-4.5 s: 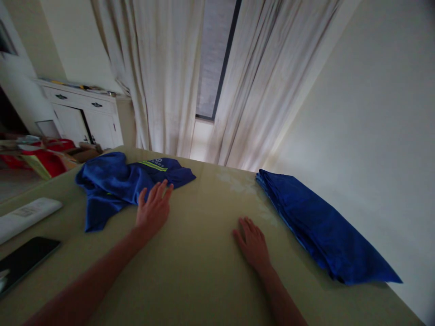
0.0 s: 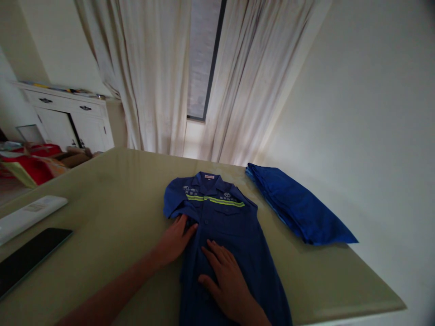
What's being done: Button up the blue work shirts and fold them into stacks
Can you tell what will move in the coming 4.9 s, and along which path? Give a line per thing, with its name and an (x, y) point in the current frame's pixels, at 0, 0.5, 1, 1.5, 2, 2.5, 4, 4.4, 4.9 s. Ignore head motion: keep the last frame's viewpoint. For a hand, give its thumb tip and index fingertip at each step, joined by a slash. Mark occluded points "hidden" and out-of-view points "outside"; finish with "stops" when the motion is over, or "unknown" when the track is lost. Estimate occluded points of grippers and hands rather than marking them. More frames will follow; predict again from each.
blue work shirt with reflective stripes: (219, 243) (210, 241) (203, 242) (203, 245) (201, 238) (201, 234) (202, 241) stops
left hand: (195, 224)/(194, 219) (177, 233)/(179, 235) (133, 262)/(132, 249) (211, 215)/(207, 210) (207, 214)/(208, 213) (207, 215)/(212, 214) (206, 216)/(207, 219) (205, 217)/(208, 217) (204, 217)/(202, 218)
right hand: (199, 280)/(201, 248) (203, 269)/(203, 242) (204, 255)/(205, 246) outside/(198, 298) (209, 207)/(211, 217) (221, 206)/(219, 210) (210, 225)/(209, 226) (211, 224)/(211, 225) (208, 219)/(209, 221)

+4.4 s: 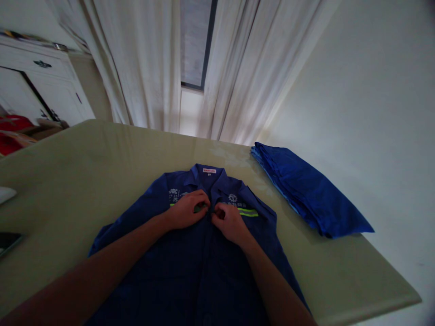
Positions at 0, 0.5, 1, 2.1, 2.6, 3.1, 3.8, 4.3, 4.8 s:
blue work shirt with reflective stripes: (204, 246) (204, 248) (204, 248) (199, 238) (199, 235) (200, 232) stops
left hand: (206, 210)/(210, 209) (206, 210)/(203, 210) (206, 209)/(204, 208) (200, 186)/(201, 183) (174, 181)/(175, 174) (187, 193)/(187, 198) (206, 220)/(201, 214) (199, 222)/(198, 220) (202, 220)/(199, 220)
right hand: (213, 217)/(214, 218) (210, 212)/(212, 214) (213, 212)/(216, 218) (202, 199)/(206, 197) (203, 213)/(203, 205) (202, 214)/(204, 213) (208, 213)/(206, 206) (204, 217)/(204, 210) (199, 222)/(210, 227)

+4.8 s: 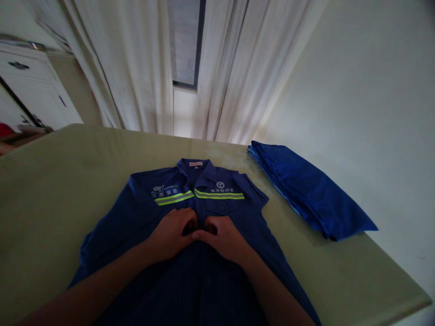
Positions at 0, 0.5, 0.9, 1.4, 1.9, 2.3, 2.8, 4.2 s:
left hand: (198, 230)/(194, 230) (202, 225)/(195, 230) (199, 227)/(199, 230) (195, 231)/(193, 232) (190, 231)/(192, 234) (192, 229)/(195, 233) (192, 228)/(194, 232) (191, 213)/(191, 202)
right hand: (193, 233)/(207, 238) (205, 231)/(208, 238) (204, 232)/(207, 235) (203, 233)/(203, 232) (201, 233)/(202, 232) (201, 232)/(202, 231) (200, 231)/(202, 229) (207, 221)/(210, 223)

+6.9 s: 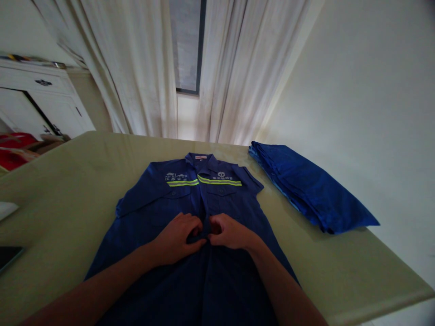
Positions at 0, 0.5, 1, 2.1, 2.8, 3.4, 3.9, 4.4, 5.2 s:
left hand: (203, 239)/(199, 235) (199, 241)/(194, 238) (200, 239)/(195, 238) (203, 240)/(199, 237) (202, 236)/(202, 236) (206, 231)/(203, 236) (206, 230)/(202, 236) (206, 229)/(202, 234) (206, 226)/(201, 232)
right hand: (210, 240)/(213, 235) (206, 236)/(209, 235) (206, 237)/(210, 236) (206, 236)/(214, 238) (205, 234)/(214, 238) (207, 233)/(214, 238) (201, 239)/(212, 242) (203, 246)/(211, 239) (207, 243)/(212, 240)

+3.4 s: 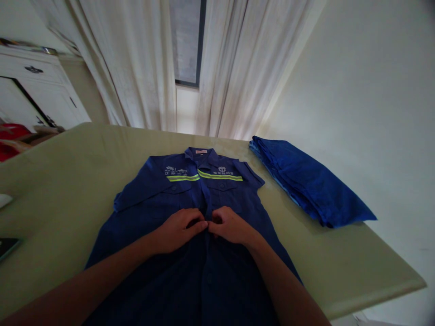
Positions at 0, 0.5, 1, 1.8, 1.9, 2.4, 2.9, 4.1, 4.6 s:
blue work shirt with reflective stripes: (200, 225) (200, 224) (199, 224) (200, 224) (200, 224) (195, 213) (195, 217) stops
left hand: (207, 224)/(204, 229) (207, 223)/(203, 229) (207, 222)/(203, 227) (207, 220)/(202, 225) (207, 219)/(202, 226) (197, 188)/(203, 181) (184, 200)/(193, 195) (191, 232)/(195, 229) (190, 231)/(194, 231)
right hand: (208, 226)/(215, 231) (202, 232)/(213, 235) (204, 239)/(212, 232) (208, 236)/(213, 233) (209, 234)/(214, 233) (199, 198)/(206, 195) (197, 228)/(205, 224) (204, 232)/(211, 238) (200, 233)/(208, 235)

